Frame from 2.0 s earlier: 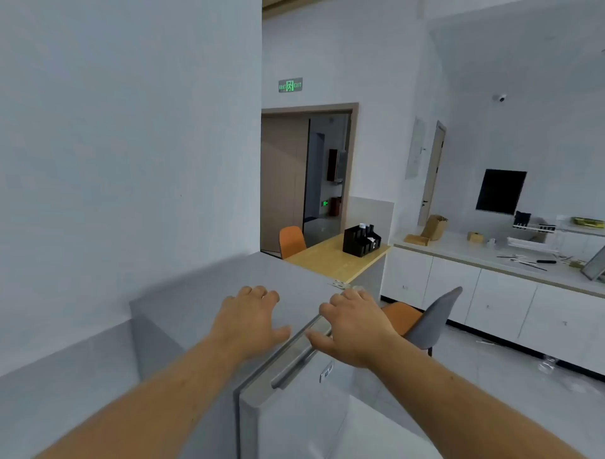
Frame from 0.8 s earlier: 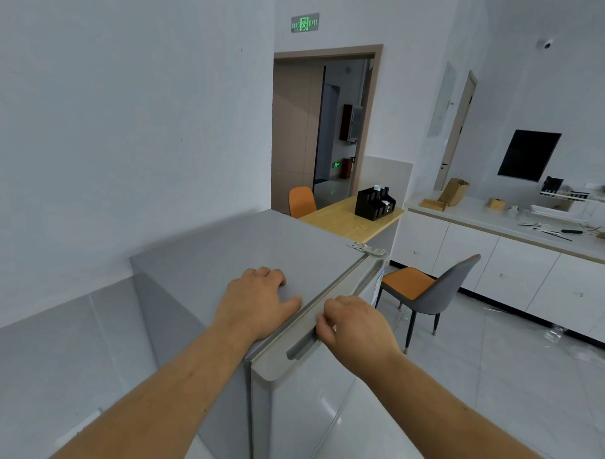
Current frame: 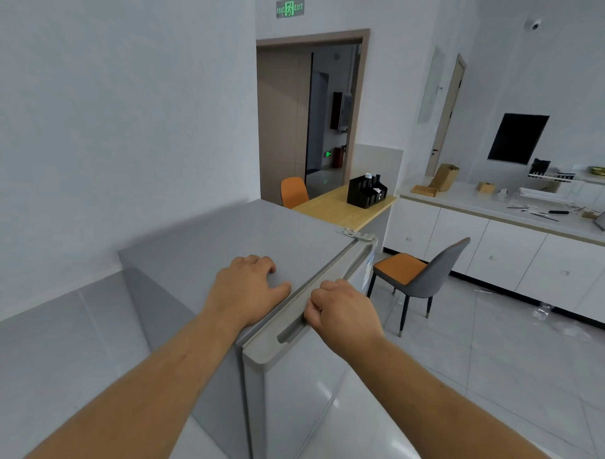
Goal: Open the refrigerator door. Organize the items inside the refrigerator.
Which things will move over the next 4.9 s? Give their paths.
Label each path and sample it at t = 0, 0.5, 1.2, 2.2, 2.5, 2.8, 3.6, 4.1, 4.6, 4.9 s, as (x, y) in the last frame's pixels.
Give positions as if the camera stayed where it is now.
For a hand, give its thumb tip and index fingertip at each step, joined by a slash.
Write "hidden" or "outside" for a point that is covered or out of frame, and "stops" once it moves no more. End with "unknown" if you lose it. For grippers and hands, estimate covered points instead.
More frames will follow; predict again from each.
gray refrigerator door: (310, 355) (322, 355) (357, 375) (418, 377) (430, 375) (432, 367) (426, 364) (432, 335) stops
white milk carton: hidden hidden (288, 361) (288, 361) (288, 361) (288, 361) (288, 361) (288, 361) (300, 346) (292, 352)
left hand: (289, 281)/(272, 270) (286, 281)/(272, 271) (285, 281)/(273, 271) (297, 285)/(292, 276) (299, 286)/(293, 274) (298, 287)/(292, 274) (322, 340)/(311, 312) (342, 416)/(324, 384) (307, 352)/(279, 331) (297, 360)/(278, 346)
right hand: (310, 301)/(321, 316) (331, 308)/(344, 326) (351, 310)/(361, 289) (454, 321)/(462, 307) (459, 316)/(472, 304) (468, 314)/(481, 300) (475, 321)/(463, 299) (407, 381)/(402, 376) (321, 354)/(329, 365) (285, 333)/(294, 348)

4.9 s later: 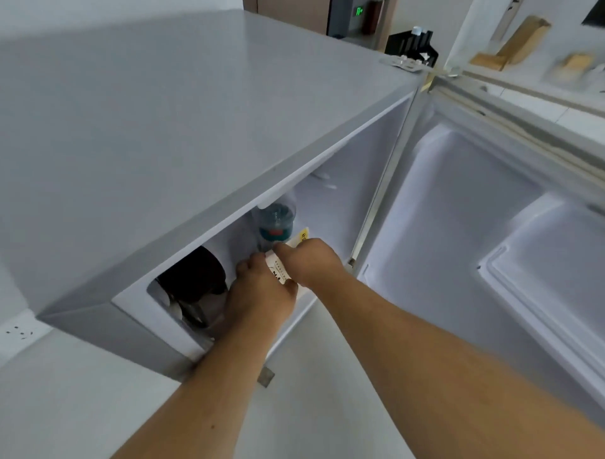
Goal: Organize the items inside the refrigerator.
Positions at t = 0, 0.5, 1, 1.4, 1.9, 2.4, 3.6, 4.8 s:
white milk carton: (286, 263) (304, 269) (315, 236) (308, 220) (304, 217) (304, 243) (312, 225) (312, 225)
clear plastic cup: (275, 214) (275, 214) (275, 214) (275, 214) (275, 214) (275, 214) (289, 283) (287, 287)
clear plastic cup: hidden hidden (246, 272) (246, 272) (246, 272) (246, 272) (246, 272) (261, 270)
left hand: (290, 280)/(262, 259) (313, 288)/(286, 267) (352, 251)/(320, 239) (348, 238)/(307, 231) (325, 240)/(305, 236) (251, 219)/(247, 222) (280, 295)/(274, 297) (286, 294)/(264, 276)
right hand: (274, 242)/(287, 263) (307, 252)/(312, 264) (327, 224)/(328, 226) (323, 206)/(321, 210) (324, 206)/(318, 199) (294, 199)/(294, 189) (312, 280)/(302, 272) (309, 280)/(303, 272)

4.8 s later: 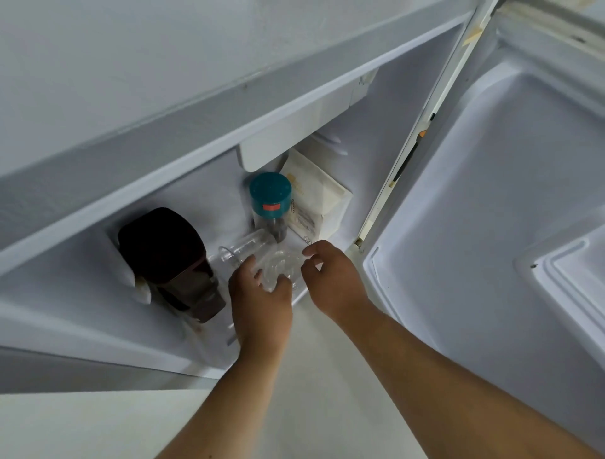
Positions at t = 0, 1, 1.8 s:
left hand: (281, 276)/(257, 253) (284, 288)/(267, 275) (270, 271)/(277, 264)
right hand: (309, 261)/(303, 250) (274, 270)/(281, 231) (271, 232)/(275, 234)

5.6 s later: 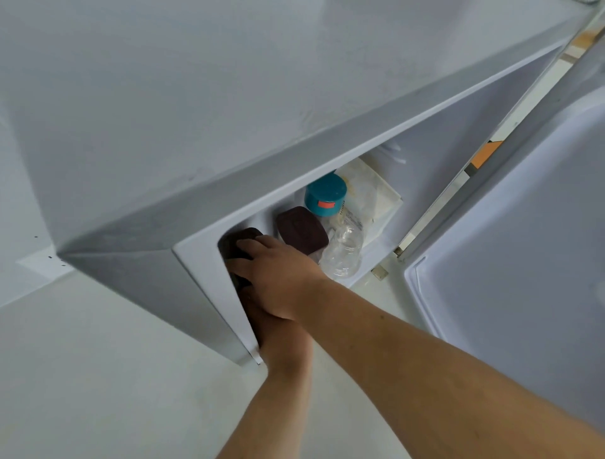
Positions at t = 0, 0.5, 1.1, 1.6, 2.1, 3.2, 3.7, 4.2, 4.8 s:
clear plastic cup: (340, 258) (340, 258) (347, 250) (358, 255) (394, 280) (446, 351) outside outside outside
clear plastic cup: (346, 228) (346, 228) (346, 228) (346, 228) (359, 261) (382, 330) outside outside (201, 438)
brown-lidded container: (242, 252) (257, 245) (268, 259) stops
right hand: (243, 279)/(222, 258) (255, 272)/(238, 253) (340, 248)/(349, 214) (356, 261)/(362, 226) (394, 294)/(404, 260) (445, 365)/(461, 318) outside outside outside/(284, 419)

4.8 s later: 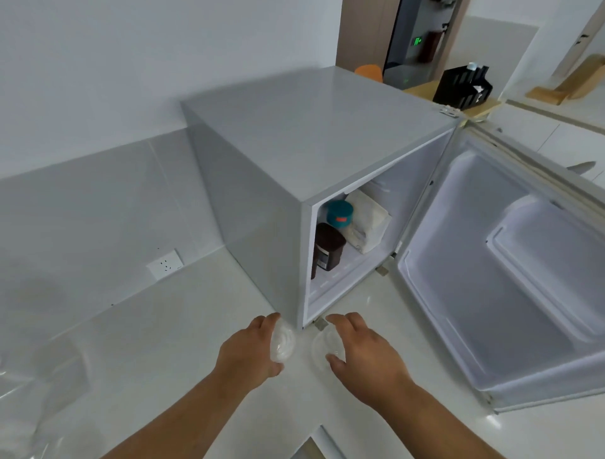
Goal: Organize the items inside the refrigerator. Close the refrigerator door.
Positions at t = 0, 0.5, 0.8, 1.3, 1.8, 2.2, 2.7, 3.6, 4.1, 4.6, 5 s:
clear plastic cup: (327, 348) (287, 342) (276, 342) (267, 340) (267, 337) (267, 336) (274, 342) hidden hidden hidden hidden
clear plastic cup: (282, 341) (256, 335) (252, 332) (252, 329) (253, 327) (251, 324) (264, 323) hidden hidden hidden hidden
left hand: (285, 362)/(275, 310) (256, 353)/(252, 307) (250, 347)/(251, 306) (247, 342)/(254, 305) (247, 340)/(258, 303) (247, 341)/(254, 299) (272, 318)/(269, 312) (449, 251)/(430, 218) outside unknown
right hand: (328, 351)/(329, 316) (289, 350)/(293, 318) (278, 354)/(283, 325) (268, 352)/(274, 326) (267, 349)/(273, 324) (269, 347)/(275, 322) (299, 329)/(305, 326) (469, 243)/(465, 222) outside unknown

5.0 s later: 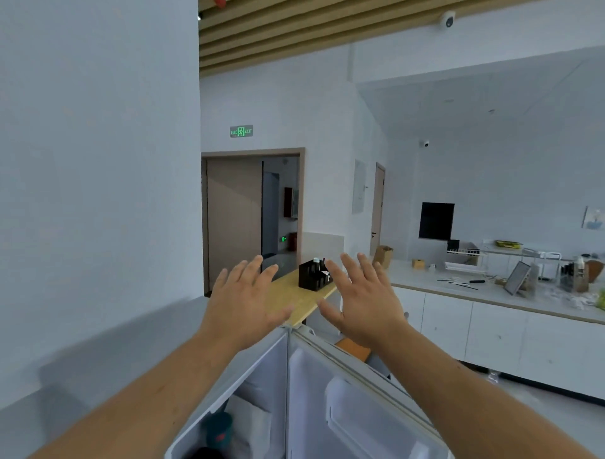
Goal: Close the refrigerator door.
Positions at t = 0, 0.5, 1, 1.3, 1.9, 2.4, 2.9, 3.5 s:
gray refrigerator door: (354, 407) (366, 449) (354, 450) outside (290, 455) (259, 458) outside outside
left hand: (292, 302)/(274, 264) (247, 385)/(233, 362) (231, 380)/(232, 366) (230, 377)/(231, 367) (230, 374)/(230, 367) stops
right hand: (319, 296)/(329, 258) (344, 393)/(345, 363) (353, 388)/(347, 384) (324, 396)/(330, 395) (285, 392)/(291, 405) (251, 394)/(260, 398) (232, 391)/(245, 395) (227, 389)/(242, 395)

